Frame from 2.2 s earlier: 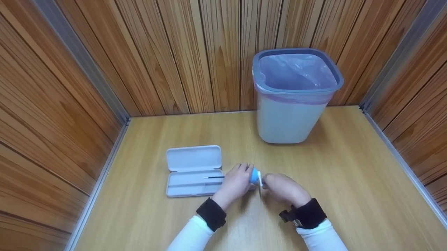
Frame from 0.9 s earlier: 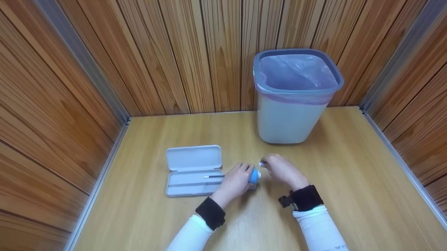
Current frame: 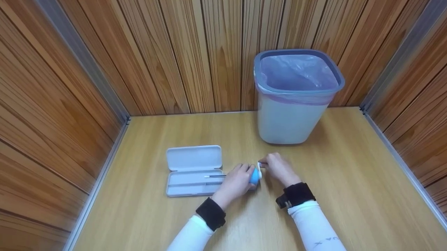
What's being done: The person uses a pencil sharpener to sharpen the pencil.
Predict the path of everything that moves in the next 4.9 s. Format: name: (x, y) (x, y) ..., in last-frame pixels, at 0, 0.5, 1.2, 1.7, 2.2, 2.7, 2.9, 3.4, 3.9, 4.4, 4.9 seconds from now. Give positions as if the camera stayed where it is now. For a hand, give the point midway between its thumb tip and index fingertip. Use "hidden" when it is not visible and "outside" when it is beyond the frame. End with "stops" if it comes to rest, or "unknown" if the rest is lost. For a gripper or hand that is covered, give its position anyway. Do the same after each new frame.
right hand: (263, 165) (264, 172) (265, 181) (266, 187) (268, 189) (267, 186) (267, 184) (266, 173) (266, 168) (264, 163) (263, 167)

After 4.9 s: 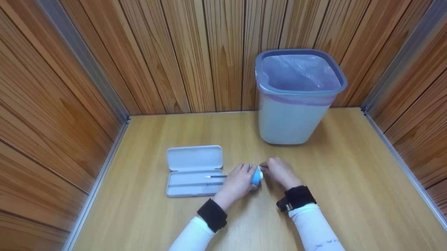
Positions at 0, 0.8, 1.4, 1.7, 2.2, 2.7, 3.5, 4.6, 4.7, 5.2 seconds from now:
right hand: (263, 167) (267, 178) (268, 180) (268, 183) (266, 191) (266, 191) (269, 186) (268, 172) (268, 170) (265, 163)

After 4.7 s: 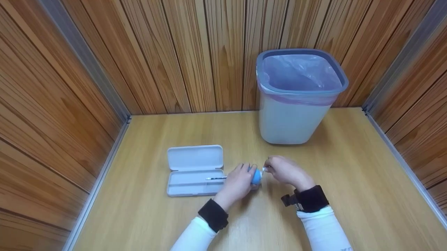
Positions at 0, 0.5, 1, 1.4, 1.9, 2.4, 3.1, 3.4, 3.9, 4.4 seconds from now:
right hand: (268, 170) (265, 163) (265, 163) (265, 167) (269, 179) (268, 190) (268, 191) (269, 188) (270, 183) (269, 176)

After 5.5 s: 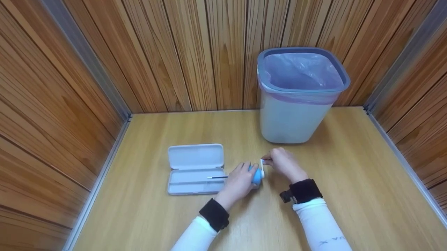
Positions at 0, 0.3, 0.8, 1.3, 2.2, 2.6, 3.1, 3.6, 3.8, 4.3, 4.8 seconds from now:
right hand: (266, 162) (265, 162) (266, 169) (270, 176) (269, 180) (269, 183) (268, 190) (269, 190) (270, 188) (270, 179) (269, 170)

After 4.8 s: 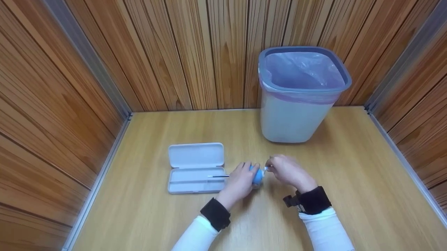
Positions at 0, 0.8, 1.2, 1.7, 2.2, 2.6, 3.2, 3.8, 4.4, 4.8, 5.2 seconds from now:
left hand: (262, 174) (263, 175) (262, 175) (262, 175) (262, 175) (262, 175) (262, 175) (262, 174) (259, 175) (244, 171) (235, 178)
right hand: (269, 170) (267, 163) (267, 170) (268, 176) (268, 181) (267, 182) (267, 185) (267, 174) (257, 165) (249, 168) (242, 174)

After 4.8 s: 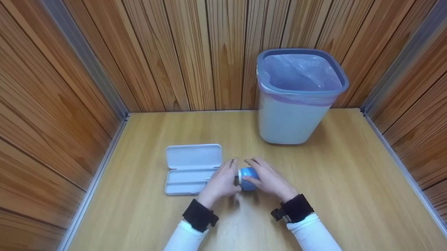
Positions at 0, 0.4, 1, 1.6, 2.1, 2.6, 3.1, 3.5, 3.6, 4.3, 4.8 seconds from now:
black pencil with white end: (225, 178) (226, 177) (227, 178) (227, 177) (226, 177) (224, 178) (222, 179) (220, 179) (220, 179) (177, 165) (183, 163)
left hand: (242, 173) (233, 180) (239, 178) (237, 178) (236, 178) (235, 179) (234, 180) (233, 181) (233, 181) (188, 165) (193, 162)
right hand: (247, 169) (240, 176) stops

